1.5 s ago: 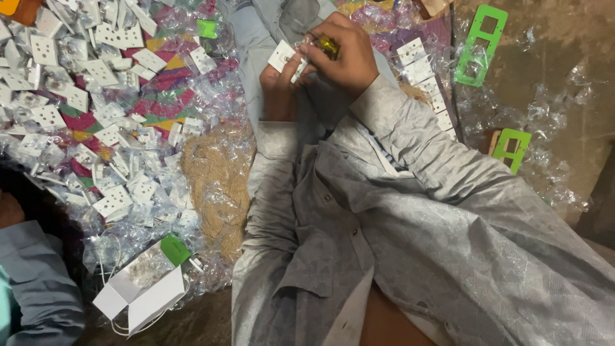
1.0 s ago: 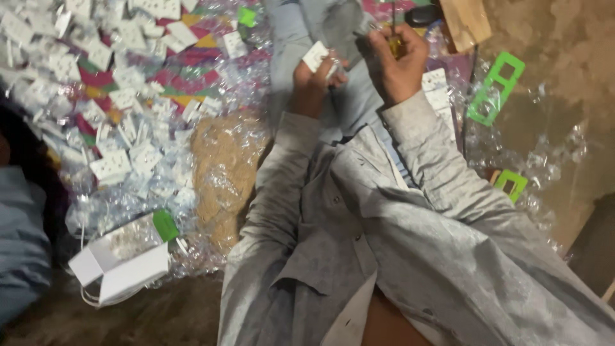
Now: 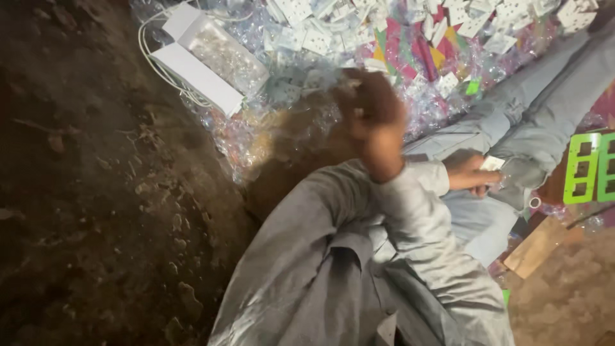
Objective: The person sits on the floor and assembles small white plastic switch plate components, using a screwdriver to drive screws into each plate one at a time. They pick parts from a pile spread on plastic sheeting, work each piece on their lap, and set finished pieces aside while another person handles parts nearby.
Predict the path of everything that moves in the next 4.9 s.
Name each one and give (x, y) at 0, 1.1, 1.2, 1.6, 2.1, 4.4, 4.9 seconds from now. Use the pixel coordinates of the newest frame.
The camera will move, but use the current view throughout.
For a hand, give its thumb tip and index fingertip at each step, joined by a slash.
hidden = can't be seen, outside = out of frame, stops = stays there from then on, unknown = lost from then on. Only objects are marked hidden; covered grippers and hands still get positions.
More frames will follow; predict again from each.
yellow-handled screwdriver: hidden hidden hidden (497, 212) (516, 237) (516, 217) (522, 215)
white socket plate: (492, 165) (476, 161) (472, 163) (467, 170) (468, 165) hidden hidden
left hand: (518, 169)/(522, 167) (493, 177)/(493, 173) (485, 176)/(482, 173) (469, 177)/(471, 179) (473, 168)/(470, 173) (520, 77)/(513, 69) (342, 18)/outside
right hand: (341, 97)/(351, 75) (516, 215)/(527, 214) (474, 199)/(502, 196) (493, 195)/(489, 192) (525, 217)/(516, 219) (516, 204)/(510, 201) (522, 201)/(515, 201)

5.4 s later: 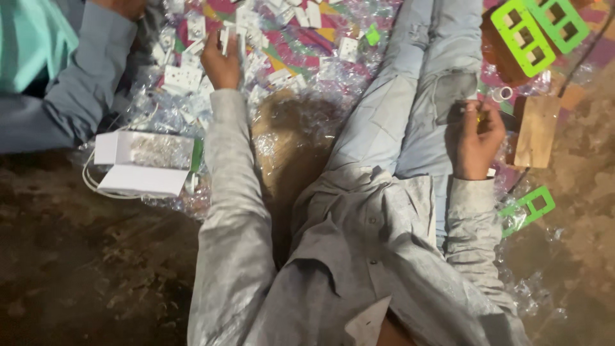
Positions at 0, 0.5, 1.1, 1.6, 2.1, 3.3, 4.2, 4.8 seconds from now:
yellow-handled screwdriver: (481, 117) (469, 124) (441, 133) (428, 124) hidden (440, 137) (462, 127) (462, 125)
white socket plate: (229, 40) (401, 75) (403, 94) (404, 99) (408, 94) (410, 115) (423, 110) (425, 116)
left hand: (241, 29)/(226, 16) (398, 61)/(403, 65) (396, 73)/(423, 77) (393, 74)/(416, 88) (395, 76)/(420, 78) (413, 96)/(409, 113) (408, 86)/(413, 101) (416, 91)/(424, 110)
right hand: (471, 105)/(469, 105) (460, 112)/(460, 108) (429, 125)/(436, 118) (427, 124)/(432, 128) (426, 118)/(433, 121) (427, 123)/(433, 124) (425, 119)/(450, 109) (448, 113)/(447, 113)

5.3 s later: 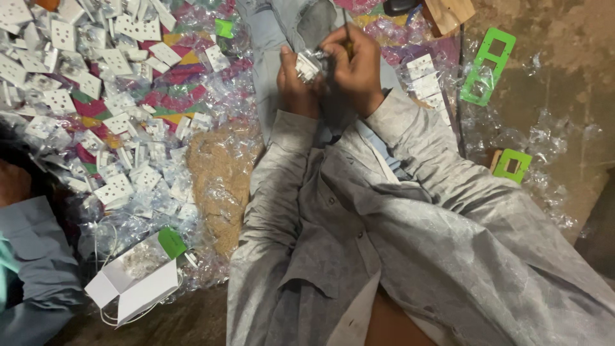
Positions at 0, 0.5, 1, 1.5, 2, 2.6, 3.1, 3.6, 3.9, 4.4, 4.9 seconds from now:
yellow-handled screwdriver: (349, 45) (364, 39) (343, 50) (414, 20) hidden hidden hidden hidden hidden (347, 68) (345, 68)
white socket plate: (307, 66) (317, 77) (312, 71) (322, 81) (319, 83) (312, 83) (308, 83) (315, 89) (314, 89) (319, 66) (315, 65)
left hand: (280, 52)/(306, 63) (299, 47)/(316, 71) (303, 50)/(307, 58) (315, 58)/(332, 59) (311, 58)/(321, 65) (283, 47)/(318, 72) (270, 51)/(311, 71) (282, 49)/(324, 76) (281, 49)/(322, 78) (298, 53)/(319, 49) (313, 52)/(323, 39)
right hand: (332, 44)/(328, 45) (342, 27)/(341, 25) (319, 55)/(321, 54) (391, 2)/(402, 7) (416, 9)/(435, 8) (408, 14)/(410, 7) (326, 90)/(314, 68) (323, 85)/(317, 79) (321, 81)/(323, 80) (332, 64)/(336, 56) (331, 60)/(336, 53)

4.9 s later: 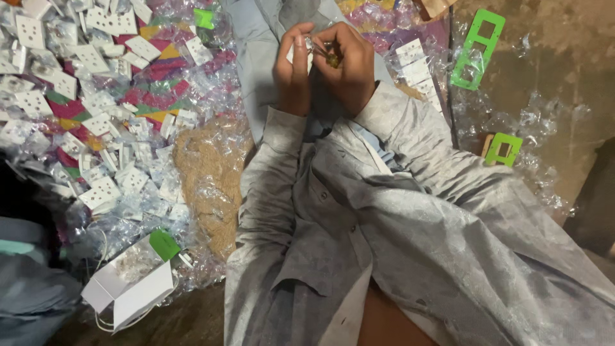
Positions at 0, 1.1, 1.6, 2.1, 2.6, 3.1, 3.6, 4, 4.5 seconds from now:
white socket plate: (301, 55) (304, 68) (230, 90) (214, 113) (199, 136) (276, 100) (285, 78) (278, 88) (271, 100)
left hand: (298, 40)/(308, 27) (286, 47)/(315, 36) (208, 86)/(213, 60) (170, 149)/(142, 144) (170, 140)/(188, 112) (262, 96)/(276, 79) (267, 71)/(284, 64) (261, 72)/(278, 64) (250, 95)/(275, 80)
right hand: (317, 49)/(322, 41) (383, 9)/(392, 9) unknown

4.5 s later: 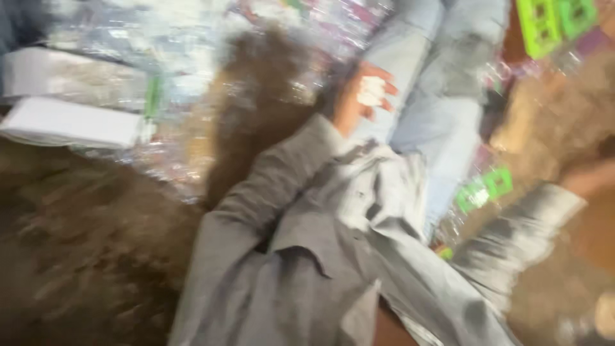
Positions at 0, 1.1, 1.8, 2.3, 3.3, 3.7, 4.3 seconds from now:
yellow-handled screwdriver: hidden hidden hidden hidden (463, 113) (422, 116) (427, 125)
white socket plate: (371, 90) (414, 91) (393, 85) hidden hidden hidden hidden
white socket plate: hidden hidden hidden hidden hidden (378, 48) (400, 69)
left hand: (366, 70)/(387, 80) (405, 84)/(415, 93) (372, 56)/(403, 72) (372, 53)/(403, 73) outside (375, 18)/(390, 21) (394, 45)/(413, 46)
right hand: (593, 126)/(601, 125) (418, 95)/(430, 89) (421, 88)/(418, 90) unknown

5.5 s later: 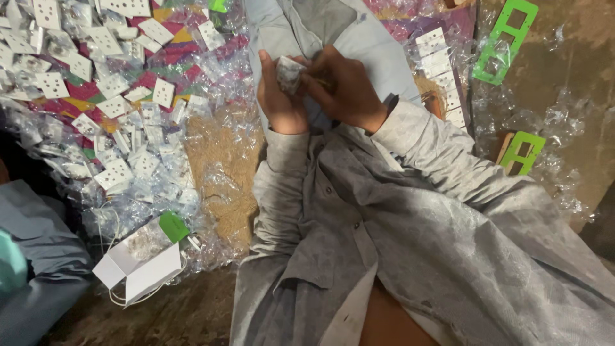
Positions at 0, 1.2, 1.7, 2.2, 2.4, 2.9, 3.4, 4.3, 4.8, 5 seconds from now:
yellow-handled screwdriver: (325, 82) hidden hidden hidden hidden hidden (343, 67) (348, 63) (372, 43) (373, 42)
white socket plate: (290, 73) (301, 80) (305, 101) (273, 88) (278, 82) (304, 81) (305, 98) (312, 92) (333, 99) (328, 90)
left hand: (257, 59)/(285, 58) (292, 50)/(295, 75) (317, 94)/(319, 73) (272, 72)/(283, 86) (249, 70)/(273, 76) (267, 64)/(296, 81) (270, 62)/(322, 83) (286, 61)/(313, 75) (335, 78)/(334, 66) (330, 79)/(331, 60)
right hand: (304, 81)/(315, 71) (311, 104)/(327, 97) (316, 128)/(332, 118) (331, 97)/(337, 92) (324, 70)/(325, 65) (319, 66)/(316, 67) (319, 79)/(310, 62) (320, 63)/(325, 65) (342, 36)/(349, 37) (346, 34)/(351, 36)

